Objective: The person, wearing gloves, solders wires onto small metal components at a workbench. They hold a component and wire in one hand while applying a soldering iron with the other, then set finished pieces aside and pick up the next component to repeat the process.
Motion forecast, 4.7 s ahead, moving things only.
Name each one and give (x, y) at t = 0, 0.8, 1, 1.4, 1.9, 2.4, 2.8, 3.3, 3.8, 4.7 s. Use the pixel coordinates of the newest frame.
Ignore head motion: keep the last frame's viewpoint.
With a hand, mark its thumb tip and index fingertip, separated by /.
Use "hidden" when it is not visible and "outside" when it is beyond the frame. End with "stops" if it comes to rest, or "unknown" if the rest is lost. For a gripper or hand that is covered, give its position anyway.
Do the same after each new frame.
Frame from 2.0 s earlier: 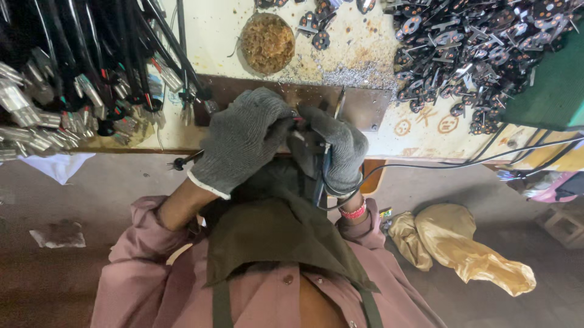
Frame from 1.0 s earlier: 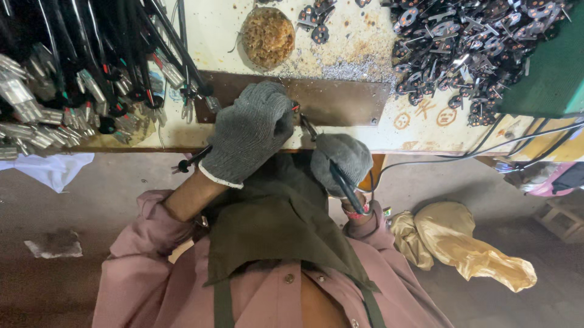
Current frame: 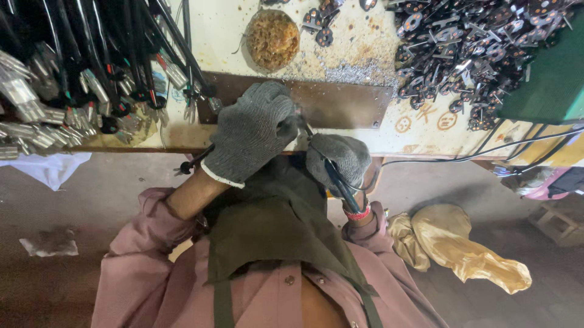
blue-handled soldering iron: (330, 169) (332, 169) (332, 167) (335, 171) (382, 173) (356, 82) (378, 113) (367, 125) (382, 110) (356, 177)
black cable with coloured wires: (219, 143) (218, 147) (219, 146) (217, 145) (214, 147) (204, 143) stops
round black component with metal bracket: (297, 109) (295, 114) (295, 115) (294, 115) (290, 114) (275, 109) stops
round black component with metal bracket: hidden hidden hidden hidden hidden hidden (357, 60) (349, 78) (366, 86) (356, 106)
left hand: (293, 122)/(285, 113) (290, 126)/(286, 115) (291, 128)/(287, 115) (287, 125)/(284, 116) (283, 124)/(278, 116) (269, 115)/(263, 107) (269, 113)/(262, 107) stops
right hand: (313, 159)/(319, 143) (312, 161)/(321, 147) (313, 160)/(321, 145) (317, 161)/(321, 144) (375, 180)/(365, 160) (329, 43)/(346, 24) (342, 72)/(365, 66) (331, 100)/(368, 86) (350, 91)/(383, 77) (334, 128)/(343, 113)

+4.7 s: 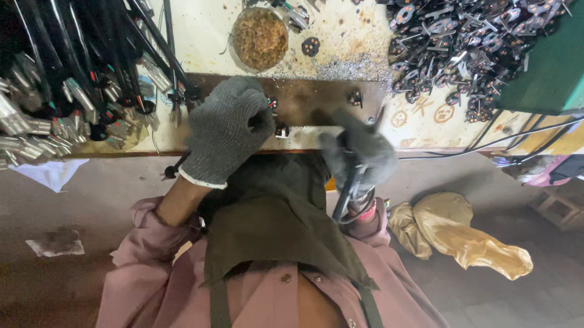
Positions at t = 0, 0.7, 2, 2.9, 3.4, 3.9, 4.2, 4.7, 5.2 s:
blue-handled soldering iron: (358, 169) (366, 142) (346, 142) (371, 144) (365, 139) (379, 159) (399, 159) (341, 163) (343, 150)
black cable with coloured wires: (205, 142) (205, 142) (221, 146) (260, 103) hidden hidden hidden hidden hidden
black cable with coloured wires: hidden hidden hidden hidden hidden hidden (308, 159) (233, 147) (234, 150)
round black component with metal bracket: (272, 104) (272, 103) (296, 112) hidden hidden hidden hidden hidden hidden
round black component with metal bracket: (355, 97) (370, 97) (322, 92) stops
left hand: (265, 112)/(260, 108) (267, 110)/(259, 107) (288, 116)/(283, 112) (292, 131)/(298, 106) unknown
right hand: (333, 121)/(342, 105) (338, 115)/(357, 110) (343, 142)/(341, 139) (363, 117)/(362, 116) (352, 114)/(342, 106) (362, 140)/(368, 122) (369, 123)/(362, 117) (345, 145)/(346, 130) (306, 134)/(337, 112)

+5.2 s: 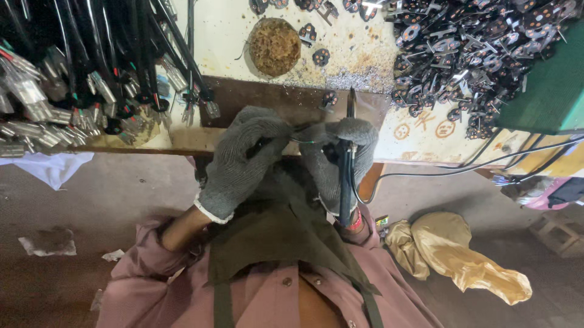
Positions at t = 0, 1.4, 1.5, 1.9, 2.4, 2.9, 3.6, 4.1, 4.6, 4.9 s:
blue-handled soldering iron: (348, 157) (357, 149) (358, 155) (350, 142) (341, 146) (334, 173) (330, 174) (332, 171) (330, 172) (325, 175)
black cable with coloured wires: (242, 150) (248, 153) (243, 145) (201, 110) (221, 145) (225, 145) (224, 142) (224, 142) (223, 140) (220, 137)
round black component with metal bracket: (329, 99) (329, 99) (329, 99) (323, 106) (298, 109) (298, 109) hidden hidden hidden hidden
left hand: (279, 144)/(281, 130) (301, 137)/(297, 136) (292, 120)/(285, 117) (266, 75)/(253, 72) (285, 123)/(279, 116) (296, 120)/(285, 117) (296, 126)/(295, 112) stops
right hand: (312, 139)/(343, 120) (317, 140)/(344, 125) (323, 133)/(352, 124) (323, 119)/(347, 111) (310, 131)/(324, 117) (321, 168)/(329, 151) (316, 164)/(327, 143) (314, 162)/(326, 141) (314, 164)/(326, 142) (311, 165)/(322, 142)

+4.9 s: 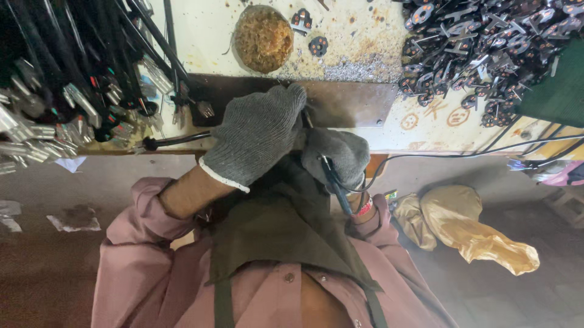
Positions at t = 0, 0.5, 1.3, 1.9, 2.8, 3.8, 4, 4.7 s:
blue-handled soldering iron: (328, 166) (331, 162) (333, 160) (385, 177) (347, 117) (322, 161) (339, 163) (352, 141)
black cable with coloured wires: (215, 133) (215, 132) (217, 131) (216, 130) (216, 130) (224, 143) (228, 144) (228, 145)
left hand: (295, 118)/(294, 100) (298, 116)/(293, 99) (298, 114)/(292, 94) (297, 108)/(289, 100) (301, 119)/(295, 96) (294, 103)/(285, 98) (299, 106)/(287, 101) (287, 131)/(286, 118)
right hand: (313, 156)/(325, 131) (315, 157)/(328, 131) (318, 153)/(331, 125) (366, 166)/(372, 142) (309, 93)/(332, 70) (298, 146)/(312, 133) (309, 143)/(320, 131) (318, 126)/(337, 106)

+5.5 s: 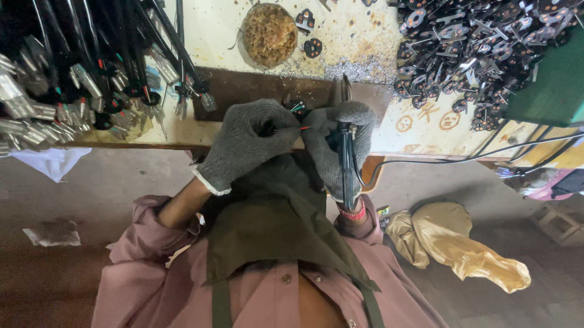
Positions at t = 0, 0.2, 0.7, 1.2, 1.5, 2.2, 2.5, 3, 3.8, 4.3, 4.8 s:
blue-handled soldering iron: (347, 144) (349, 142) (361, 142) (336, 151) (325, 147) (328, 137) (331, 135) (334, 167) (337, 160) (332, 165) (331, 166)
black cable with coloured wires: (233, 144) (235, 143) (178, 90) (229, 140) (222, 145) (221, 136) stops
round black component with metal bracket: (297, 108) (297, 104) outside (274, 101) (295, 114) (295, 104) (295, 106) (295, 104) (297, 106) stops
left hand: (292, 133)/(292, 125) (292, 132)/(293, 125) (232, 51)/(229, 56) (276, 130)/(271, 124) (286, 138)/(286, 125) (287, 114)/(284, 105) (288, 117)/(282, 104) (290, 115)/(281, 107) (293, 120)/(289, 103) stops
right hand: (314, 125)/(336, 115) (312, 126)/(337, 112) (326, 127)/(360, 115) (307, 130)/(322, 116) (300, 132)/(307, 114) (300, 124)/(310, 103) (303, 122)/(313, 107) (318, 149)/(320, 139) (315, 142)/(319, 134) (316, 156)/(321, 140) (315, 142)/(316, 142)

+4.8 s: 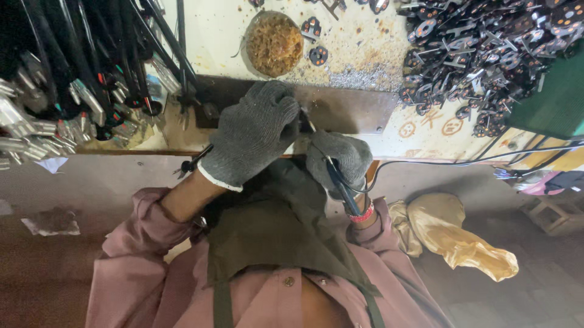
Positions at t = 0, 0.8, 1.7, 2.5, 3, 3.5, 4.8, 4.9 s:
blue-handled soldering iron: (332, 169) (335, 170) (414, 142) (357, 140) (413, 184) (335, 147) (349, 176) (334, 173)
black cable with coloured wires: (219, 141) (222, 140) (207, 139) (203, 140) (215, 142) (229, 143) hidden hidden
black cable with coloured wires: hidden hidden hidden hidden hidden hidden (186, 113) (266, 115)
round black component with metal bracket: (300, 114) (302, 115) (268, 105) (271, 102) (293, 112) (302, 125) hidden hidden
left hand: (292, 124)/(289, 111) (293, 125)/(289, 114) (262, 108)/(253, 106) (261, 102)/(256, 104) (287, 119)/(281, 112) (287, 132)/(284, 110) (218, 87)/(254, 87) (264, 127)/(287, 119)
right hand: (317, 144)/(318, 143) (310, 154)/(319, 143) (395, 108)/(408, 105) (341, 116)/(344, 103) (398, 152)/(389, 142) (328, 129)/(331, 118) (325, 127)/(331, 116) (324, 127)/(329, 119)

